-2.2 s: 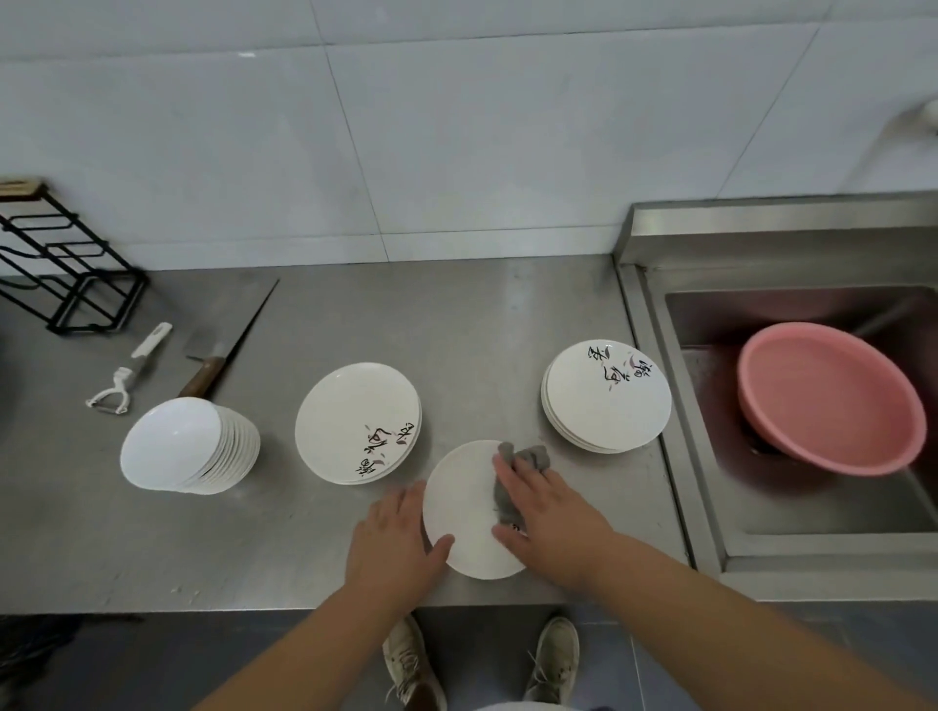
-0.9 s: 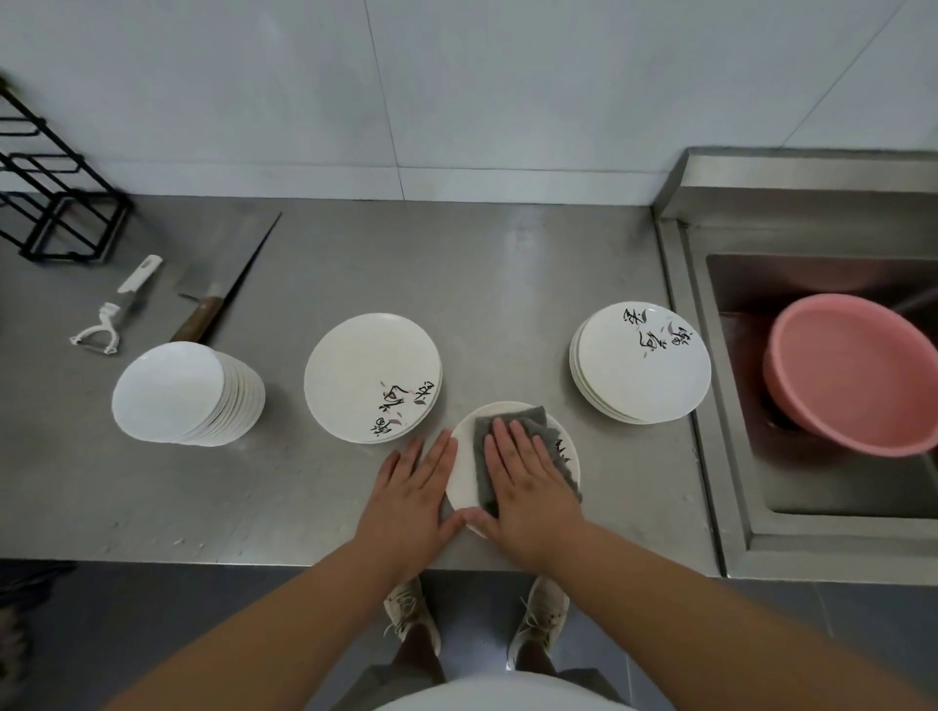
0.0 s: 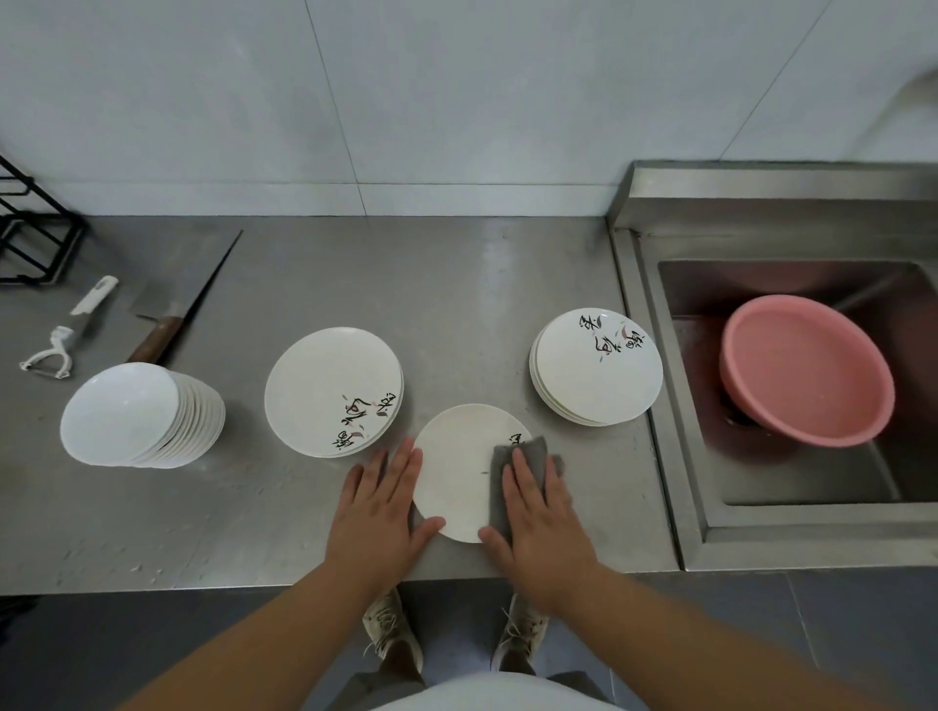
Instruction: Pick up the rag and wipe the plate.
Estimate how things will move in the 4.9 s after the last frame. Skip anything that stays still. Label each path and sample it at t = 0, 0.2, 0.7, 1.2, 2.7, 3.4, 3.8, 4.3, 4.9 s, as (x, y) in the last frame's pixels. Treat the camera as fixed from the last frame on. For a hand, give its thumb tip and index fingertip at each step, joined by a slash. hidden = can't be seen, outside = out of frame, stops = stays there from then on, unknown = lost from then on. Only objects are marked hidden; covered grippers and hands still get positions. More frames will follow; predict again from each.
gray rag: (520, 476) (517, 478) (524, 454) (517, 440) (525, 447) (540, 504) (543, 471) (599, 343) (562, 139)
white plate with black calligraphy: (475, 474) (473, 471) (475, 459) (470, 462) (472, 452) (476, 452) (483, 422) (483, 330) (492, 264)
left hand: (435, 516)/(411, 455) (441, 526)/(412, 468) (440, 524)/(430, 512) (456, 531)/(446, 487) (456, 515)/(448, 488) (452, 470)/(421, 438) (455, 413)/(414, 432) (405, 310)/(421, 285) (425, 243)/(439, 187)
right hand: (485, 523)/(510, 461) (495, 510)/(509, 461) (496, 487)/(514, 438) (492, 471)/(505, 428) (518, 485)/(521, 455) (525, 464)/(539, 462) (544, 404)/(547, 423) (577, 290)/(580, 278) (494, 240)/(558, 101)

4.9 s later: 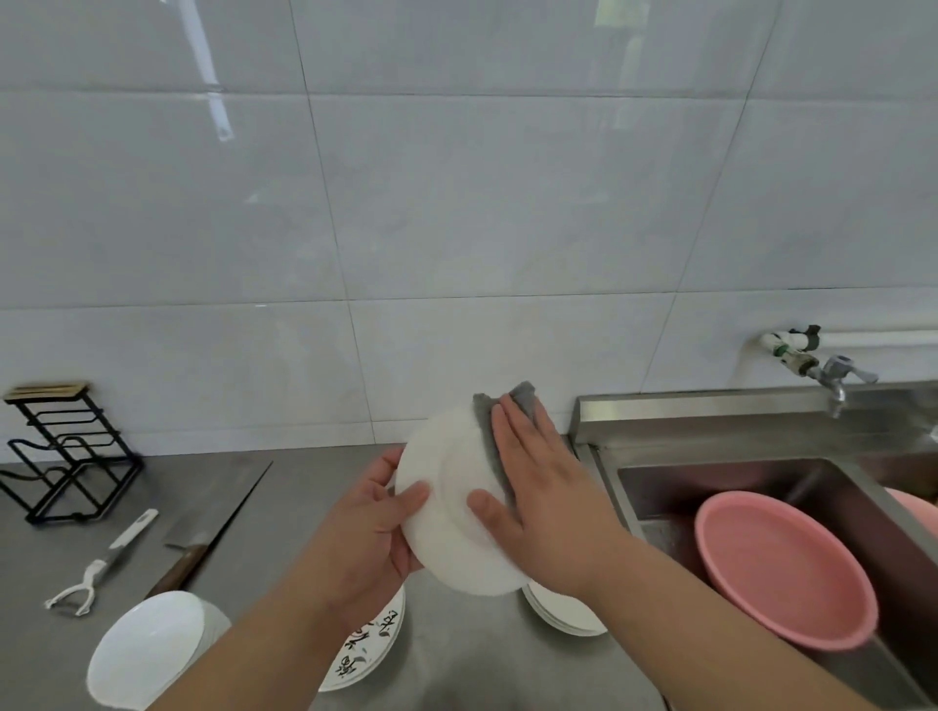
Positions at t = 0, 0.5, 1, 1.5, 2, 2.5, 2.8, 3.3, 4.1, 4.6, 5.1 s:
gray rag: (504, 428) (513, 449) (528, 441) (539, 450) (540, 456) (538, 468) (534, 400) (544, 414) (534, 441) (545, 431) (548, 449)
white plate with black calligraphy: (472, 498) (466, 479) (469, 472) (476, 441) (472, 460) (480, 441) (487, 462) (469, 424) (476, 442) (471, 436) (483, 465)
left hand: (431, 489)/(438, 451) (421, 474)/(427, 432) (419, 471)/(426, 425) (434, 458)/(425, 410) (425, 452)/(431, 419) (452, 457)/(439, 415) (442, 455)/(454, 424) (433, 437)/(433, 403) (429, 456)/(434, 425) (448, 457)/(430, 420) (456, 491)/(449, 453)
right hand: (471, 487)/(502, 404) (485, 520)/(507, 429) (539, 452)/(536, 394) (533, 470)/(564, 403) (533, 482)/(549, 416) (517, 485)/(555, 421) (559, 433)/(533, 381) (540, 431)/(563, 378) (508, 477)/(543, 416) (540, 462)/(557, 406) (532, 475)/(543, 428)

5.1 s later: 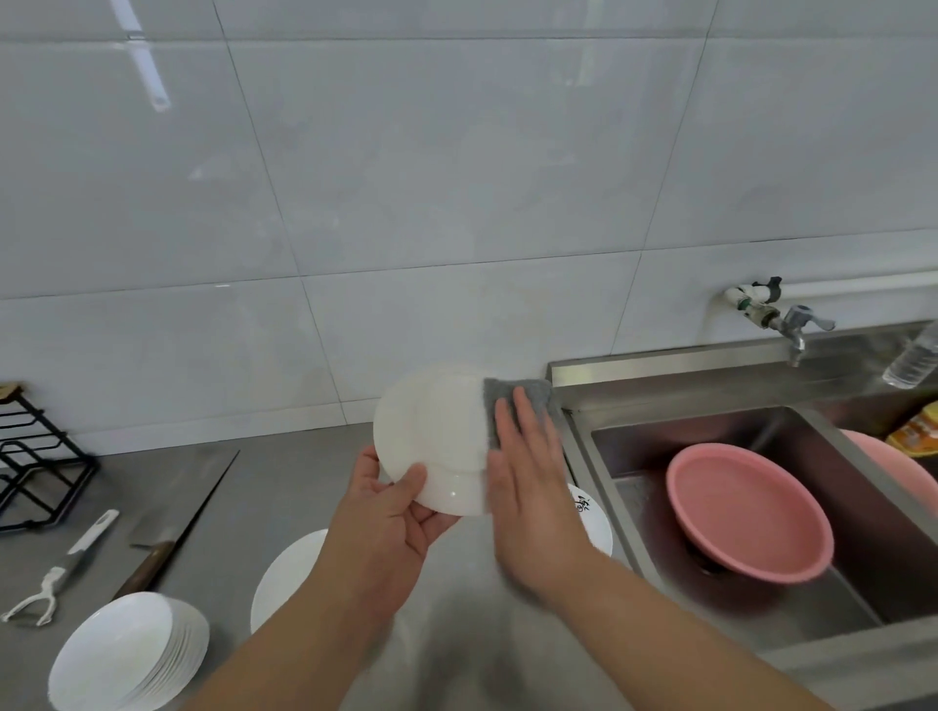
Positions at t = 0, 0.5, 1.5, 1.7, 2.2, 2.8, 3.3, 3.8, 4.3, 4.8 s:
gray rag: (513, 418) (611, 627) (633, 547) (624, 574) (621, 575) (623, 580) (558, 569) (410, 634) (384, 639) (466, 601)
white plate with black calligraphy: (447, 440) (509, 545) (565, 543) (560, 538) (557, 534) stops
white plate with black calligraphy: (311, 591) (311, 591) (311, 591) (311, 591) (311, 591) (311, 591) (311, 591) (311, 591) (316, 595) (388, 618)
left hand: (420, 468)/(412, 429) (460, 547)/(460, 519) (521, 554)/(508, 541) (520, 544)/(499, 532) (523, 540)/(497, 528) (517, 542)/(499, 534) (427, 558)/(416, 544) (270, 634)/(248, 618) (256, 628)/(258, 607) (325, 617)/(312, 629)
right hand: (497, 446)/(508, 397) (577, 534)/(600, 577) (623, 557)/(611, 528) (615, 548)/(604, 521) (608, 531)/(610, 530) (605, 536)/(616, 547) (523, 538)/(531, 512) (369, 592)/(389, 550) (370, 602)/(379, 564) (452, 602)/(454, 588)

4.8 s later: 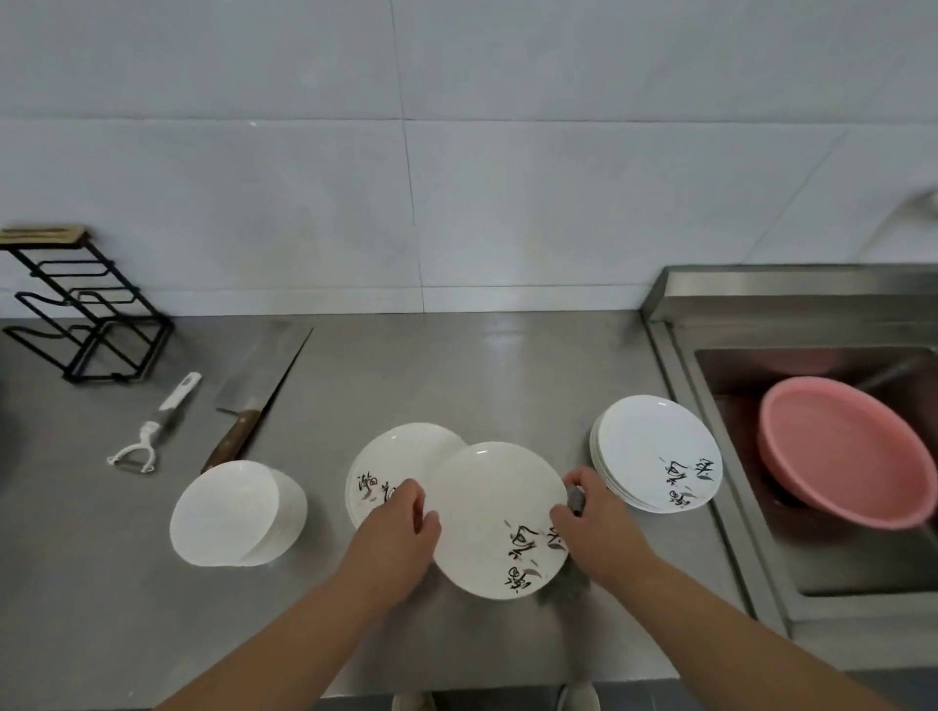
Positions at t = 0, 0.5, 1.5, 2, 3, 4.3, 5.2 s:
gray rag: (576, 513) (633, 579) (564, 551) (550, 573) (581, 605) (607, 560) (611, 550)
white plate with black calligraphy: (497, 519) (564, 571) (566, 571) (564, 566) (565, 565) (550, 555) (552, 555)
left hand: (431, 509)/(419, 518) (513, 581)/(499, 569) (522, 603)/(507, 530) (517, 606)/(500, 537) (525, 608)/(501, 534) (529, 636)/(512, 601) (526, 631)/(513, 585)
right hand: (560, 512)/(563, 499) (619, 567)/(627, 549) (546, 600)/(546, 545) (542, 676)/(527, 589) (568, 686)/(561, 622) (587, 606)/(587, 547) (598, 598)/(595, 538)

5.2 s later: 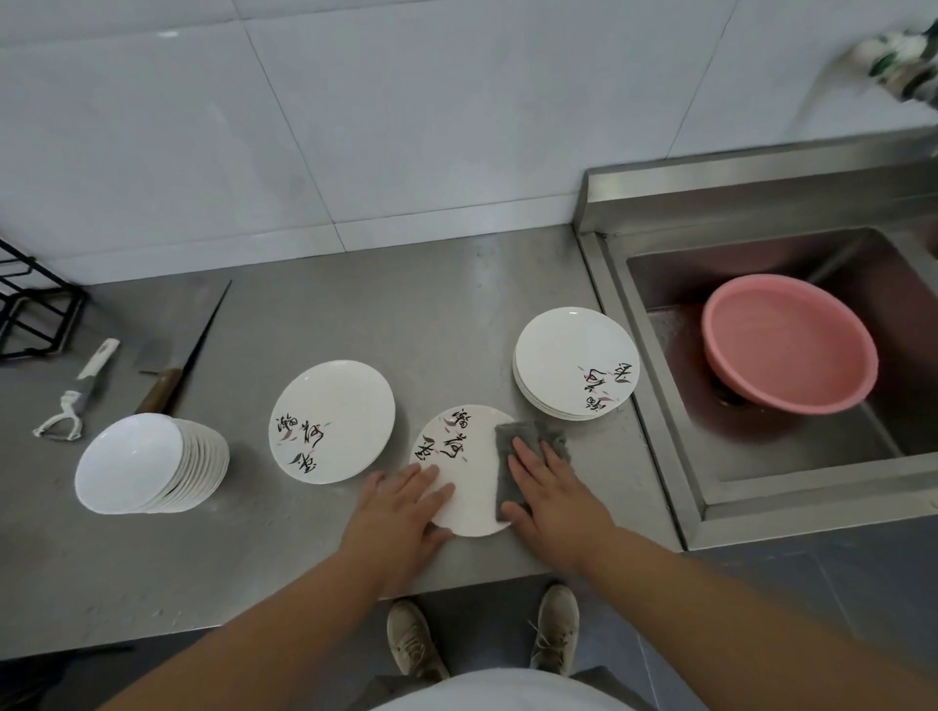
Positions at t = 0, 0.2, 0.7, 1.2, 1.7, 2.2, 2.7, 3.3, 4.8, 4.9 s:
gray rag: (525, 459) (522, 499) (520, 504) (532, 492) (531, 494) (556, 531) (545, 519) (530, 402) (439, 206) (455, 167)
white plate with black calligraphy: (471, 471) (473, 471) (470, 482) (479, 475) (482, 471) (479, 468) (486, 470) (476, 377) (391, 217) (411, 224)
left hand: (446, 541)/(440, 503) (451, 545)/(445, 508) (481, 551)/(462, 512) (466, 544)/(459, 508) (480, 540)/(459, 527) (477, 517)/(462, 483) (452, 481)/(424, 462) (430, 367)/(406, 383) (322, 213)/(325, 144) (342, 222)/(347, 148)
right hand: (505, 503)/(515, 451) (489, 550)/(508, 491) (497, 553)/(508, 491) (504, 540)/(517, 482) (514, 549)/(504, 522) (538, 480)/(551, 489) (530, 464)/(550, 462) (545, 337)/(546, 369) (400, 314)/(441, 242) (399, 266)/(455, 182)

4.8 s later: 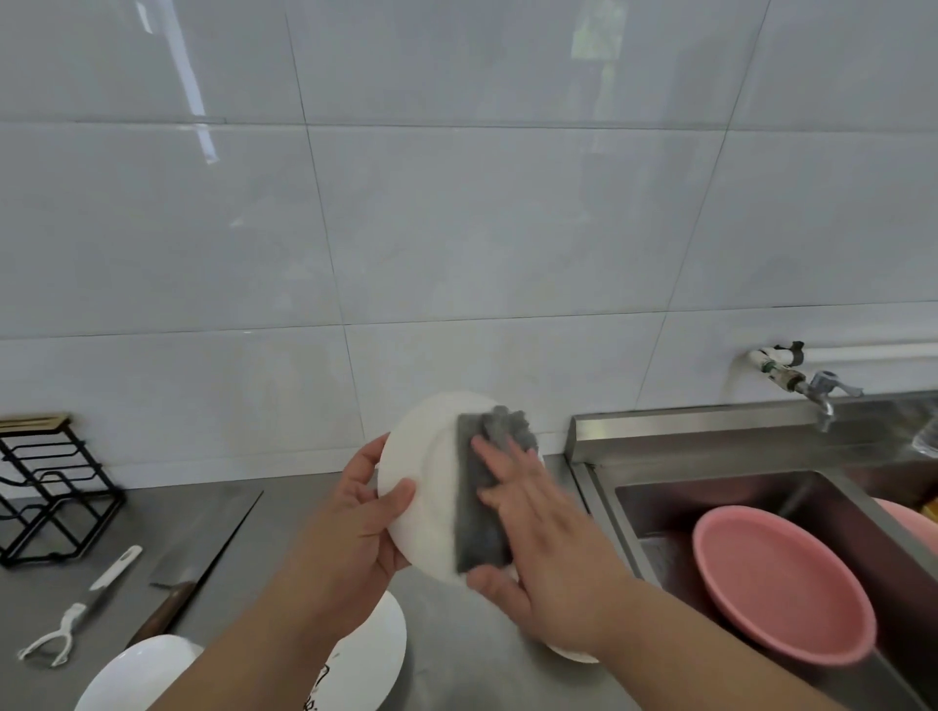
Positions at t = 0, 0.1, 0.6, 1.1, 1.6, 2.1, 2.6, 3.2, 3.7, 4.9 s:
gray rag: (488, 481) (500, 458) (525, 448) (539, 448) (547, 444) (560, 460) (555, 456) (549, 484) (557, 491) (562, 415)
white plate with black calligraphy: (457, 487) (470, 493) (476, 494) (486, 492) (480, 451) (501, 496) (490, 449) (480, 475) (499, 456) (502, 472)
left hand: (417, 486)/(418, 437) (430, 493)/(433, 442) (433, 494)/(437, 441) (444, 480)/(440, 437) (430, 466)/(429, 412) (455, 475)/(459, 446) (443, 470)/(443, 425) (432, 486)/(438, 454) (468, 476)/(450, 439) (443, 457)/(464, 428)
right hand: (463, 560)/(485, 500) (465, 525)/(495, 460) (503, 492)/(523, 412) (555, 453)/(545, 395) (552, 459)/(567, 392) (581, 481)/(555, 414) (545, 474)/(579, 409) (542, 514)/(562, 442) (540, 501)/(581, 437) (590, 439)/(561, 390)

